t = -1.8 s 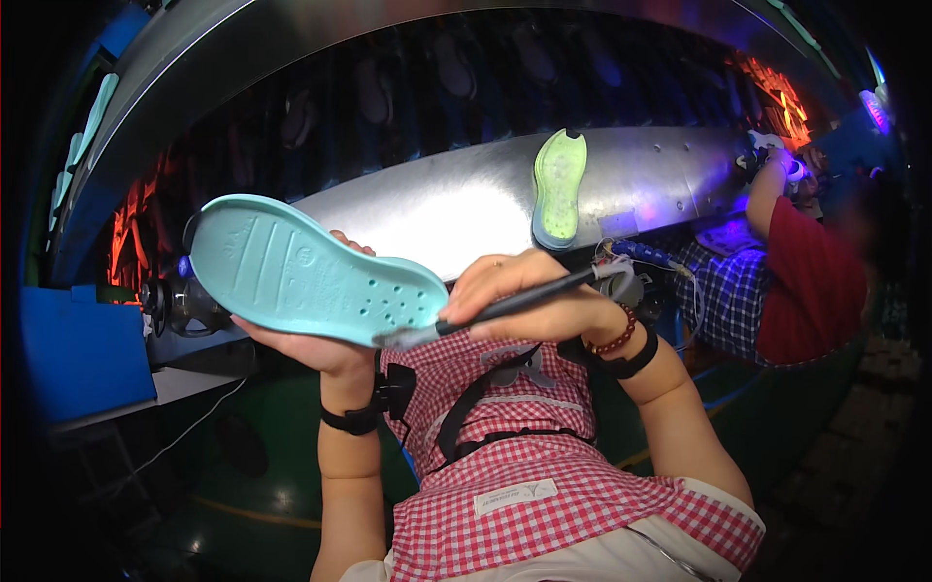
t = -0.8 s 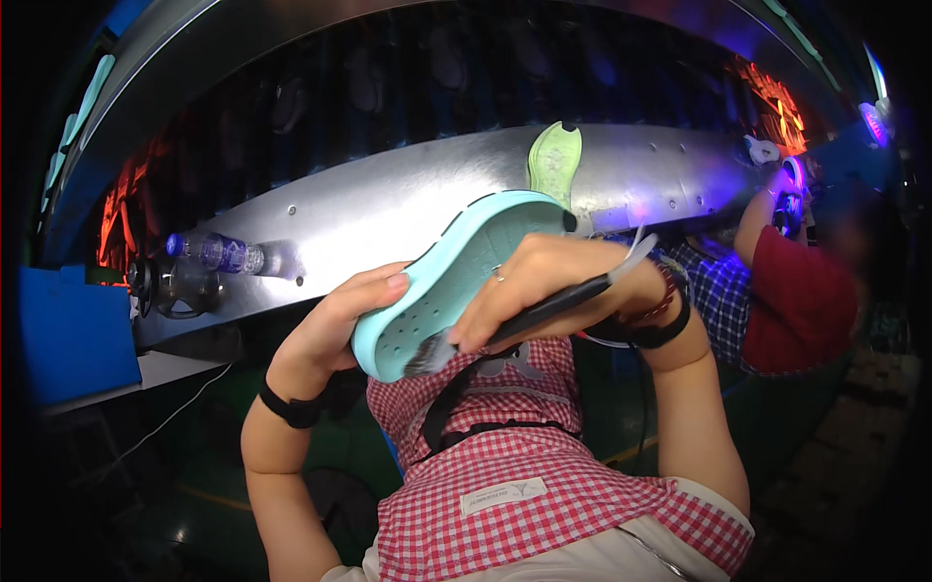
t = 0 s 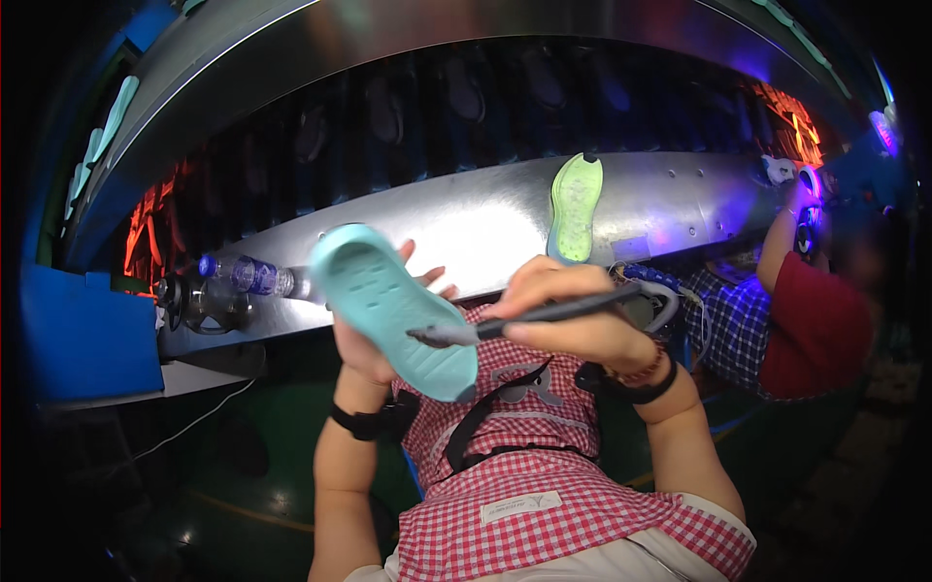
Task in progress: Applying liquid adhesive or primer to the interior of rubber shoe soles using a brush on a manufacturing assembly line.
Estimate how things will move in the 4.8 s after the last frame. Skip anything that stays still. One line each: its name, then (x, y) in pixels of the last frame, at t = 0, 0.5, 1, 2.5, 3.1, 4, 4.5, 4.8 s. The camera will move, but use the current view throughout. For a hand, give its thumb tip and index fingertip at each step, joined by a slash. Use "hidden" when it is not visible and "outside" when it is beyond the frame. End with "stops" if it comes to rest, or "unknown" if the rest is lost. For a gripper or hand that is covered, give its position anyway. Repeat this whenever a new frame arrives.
black-handled glue brush: (524, 317) (526, 353) (518, 369) (523, 401) (561, 349) (552, 220) (579, 264) (583, 256)
turquoise shoe sole: (393, 313) (390, 311) (351, 307) (390, 226) (470, 321) (463, 275) (126, 80) (133, 89)
left hand: (321, 283)/(391, 249) (297, 303)/(368, 240) (250, 329)/(316, 245) (321, 257)/(390, 226) (430, 304)/(458, 307) (420, 277)/(452, 258) (91, 149)/(114, 106) outside
right hand: (520, 342)/(506, 319) (495, 376)/(480, 360) (506, 393)/(483, 380) (504, 422)/(489, 415) (553, 363)/(520, 364) (544, 223)/(532, 211) (588, 264)/(570, 246) (591, 258)/(576, 237)

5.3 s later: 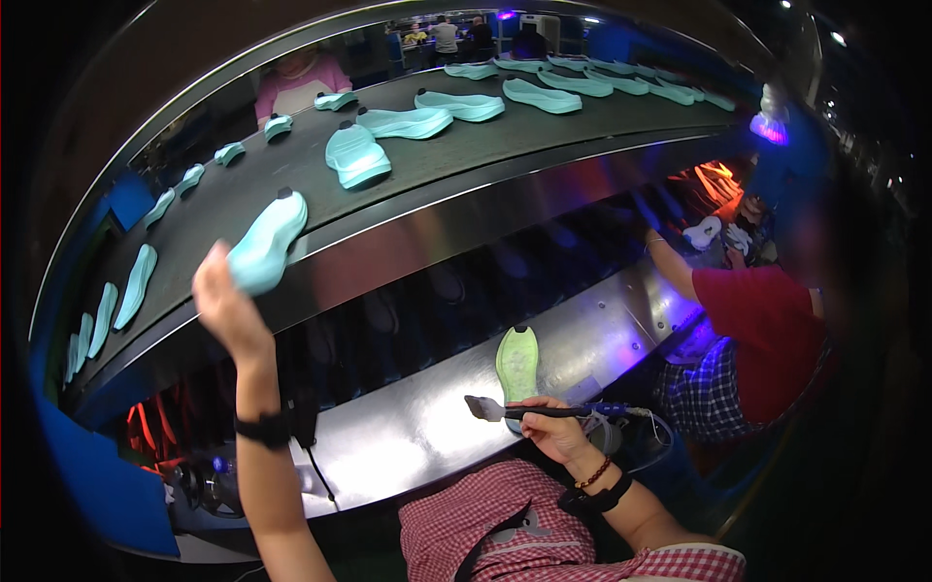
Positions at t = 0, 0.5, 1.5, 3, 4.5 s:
black-handled glue brush: (532, 410) (507, 426) (463, 454) (473, 467) (494, 484)
turquoise shoe sole: (268, 242) (414, 484) (417, 480) (355, 469) (444, 487)
left hand: (221, 251)/(220, 246) (393, 483)/(424, 464) (357, 473)/(406, 446) (295, 489)/(337, 431) (400, 485)/(434, 479)
right hand: (528, 419)/(521, 400) (511, 432)/(500, 419) (443, 475)/(431, 466) (462, 486)/(443, 469) (496, 505)/(473, 503)

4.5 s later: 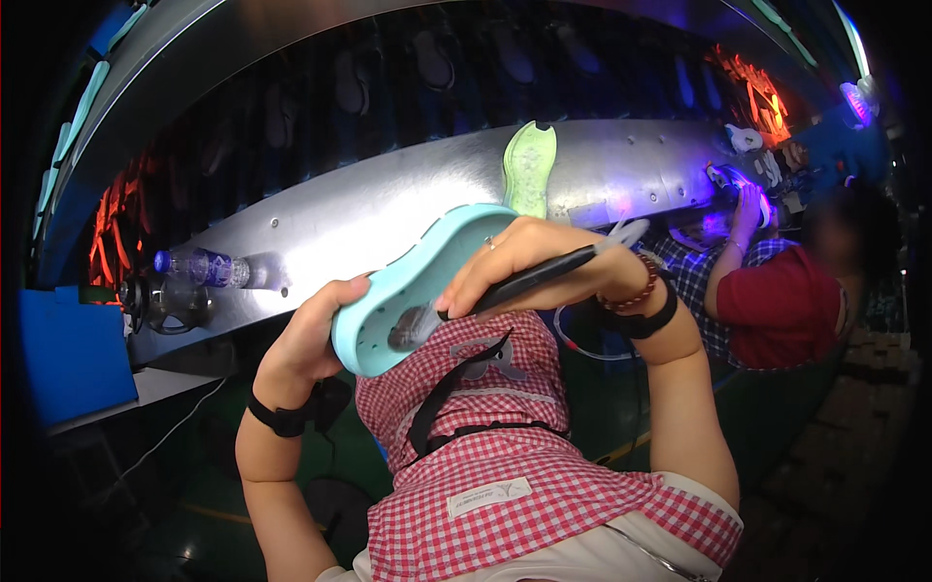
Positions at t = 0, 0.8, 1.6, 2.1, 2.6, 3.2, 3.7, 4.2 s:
black-handled glue brush: (498, 292) (472, 260) (474, 298) (483, 293) (457, 299) (479, 353) (495, 317) (508, 269)
turquoise shoe sole: (422, 287) (378, 284) (319, 280) (298, 267) (307, 204) (329, 191) (430, 275) (405, 271)
left hand: (363, 277)/(406, 276) (296, 264)/(373, 224) (221, 306)/(287, 219) (192, 298)/(262, 194) (252, 276)/(308, 207) (260, 235)/(332, 186) (371, 262)/(408, 263) (352, 266)/(383, 262)
right hand: (493, 326)/(464, 316) (446, 278)/(436, 259) (454, 318)/(436, 298) (472, 321)/(451, 300) (439, 331)/(418, 306) (457, 380)/(444, 365) (493, 337)/(460, 337) (507, 289)/(472, 280)

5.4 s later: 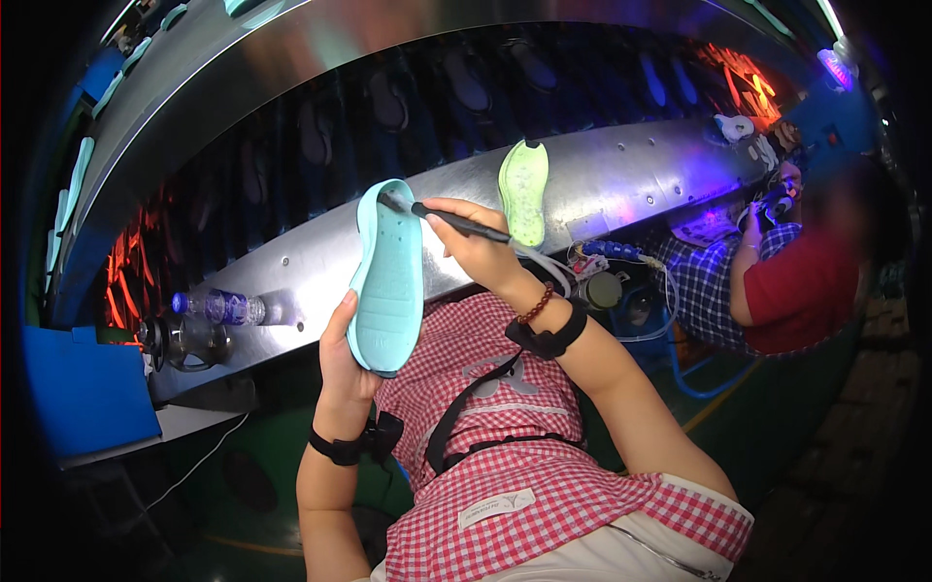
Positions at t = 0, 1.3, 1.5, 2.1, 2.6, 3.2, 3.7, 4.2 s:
black-handled glue brush: (449, 220) (521, 245) (528, 243) (519, 224) (433, 237) (434, 257) (458, 334) (455, 329)
turquoise shoe sole: (387, 276) (80, 151) stops
turquoise shoe sole: hidden outside outside (279, 230) (417, 307) (382, 298) (330, 295) (295, 295)
left hand: (350, 290)/(382, 272) outside (263, 11)/outside (232, 257)/(295, 227) (343, 291)/(409, 260) (306, 292)/(357, 253) (259, 309)/(321, 246) (216, 340)/(265, 244)
right hand: (431, 225)/(426, 206) (522, 251)/(510, 230) (529, 250)/(520, 230) (525, 226)/(512, 211) (419, 247)/(411, 234) (412, 288)/(397, 270) (447, 369)/(417, 357) (450, 354)/(427, 340)

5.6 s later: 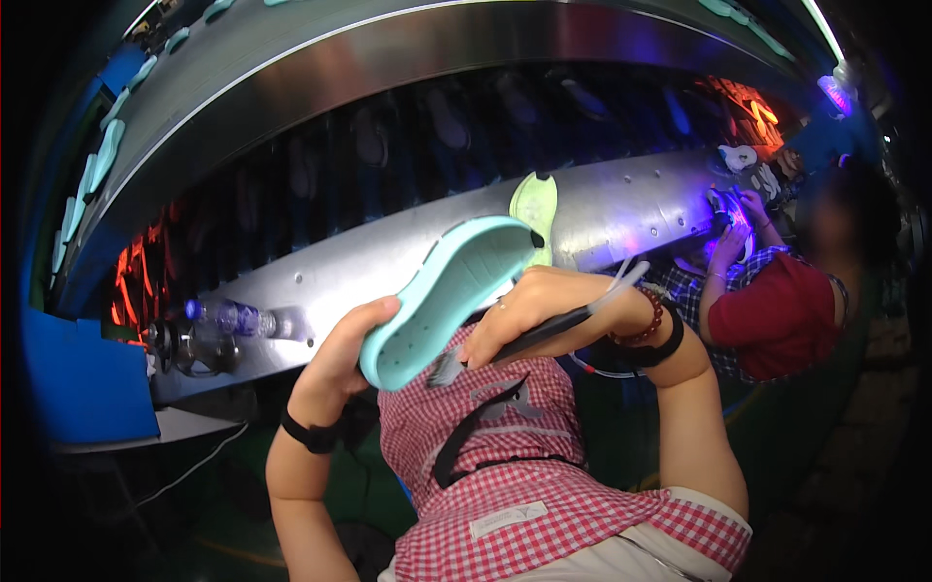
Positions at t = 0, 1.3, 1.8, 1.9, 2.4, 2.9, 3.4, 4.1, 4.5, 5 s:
black-handled glue brush: (517, 342) (508, 320) (475, 291) (474, 281) (471, 299) (479, 362) (474, 337) (483, 359) (498, 310) (477, 319)
turquoise shoe sole: (444, 301) (409, 303) (403, 315) (409, 313) (378, 308) (357, 309) (350, 304) (348, 310) (352, 283) (373, 242)
left hand: (390, 301)/(428, 309) (327, 312)/(375, 304) (330, 289)/(396, 260) (335, 292)/(398, 260) (295, 301)/(372, 251) (277, 324)/(334, 256) (267, 330)/(325, 252) (267, 335)/(317, 255) (261, 309)/(335, 232) (327, 300)/(373, 246)
right hand: (497, 362)/(470, 355) (503, 343)/(479, 331) (460, 303)/(449, 289) (457, 295)/(449, 282) (452, 319)/(436, 296) (465, 386)/(442, 375) (463, 359)/(443, 338) (473, 385)/(446, 367) (485, 336)/(468, 317) (463, 331)/(450, 312)

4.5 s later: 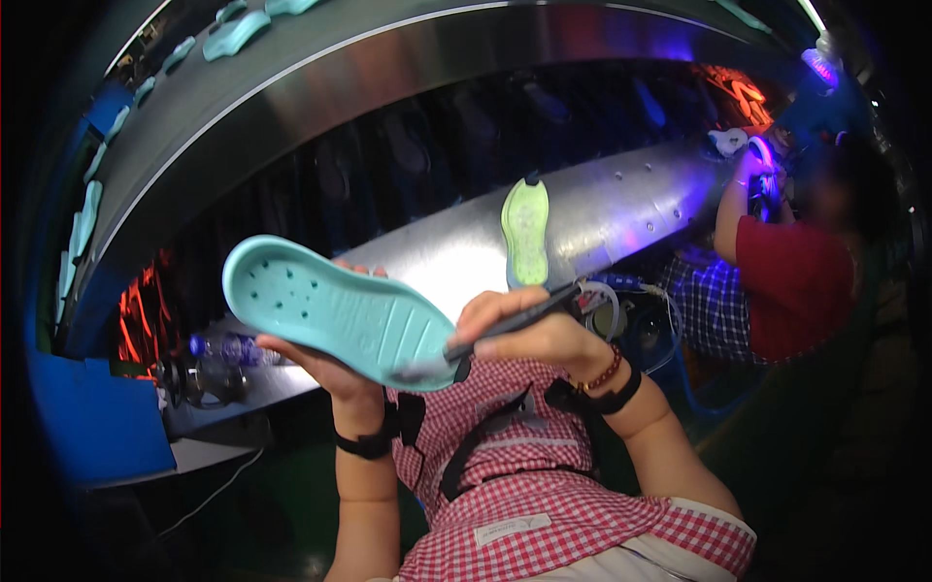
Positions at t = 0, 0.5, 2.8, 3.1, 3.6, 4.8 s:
black-handled glue brush: (492, 330) (471, 342) (492, 277) (489, 283) (516, 277) (543, 282)
turquoise shoe sole: (344, 314) (360, 272) (428, 298) (418, 301) (92, 171) (105, 157)
turquoise shoe sole: (236, 35) (236, 35) (236, 35) (236, 35) (236, 35) outside
left hand: (257, 348)/(322, 266) (321, 333)/(361, 276) (379, 312)/(416, 295) (381, 316)/(409, 291) (81, 242)/(97, 200) (267, 41)/(279, 13)
right hand: (481, 357)/(462, 340) (457, 355)/(443, 338) (487, 283)/(472, 274) (465, 274)/(457, 257) (529, 276)/(510, 268) (547, 282)/(533, 274)

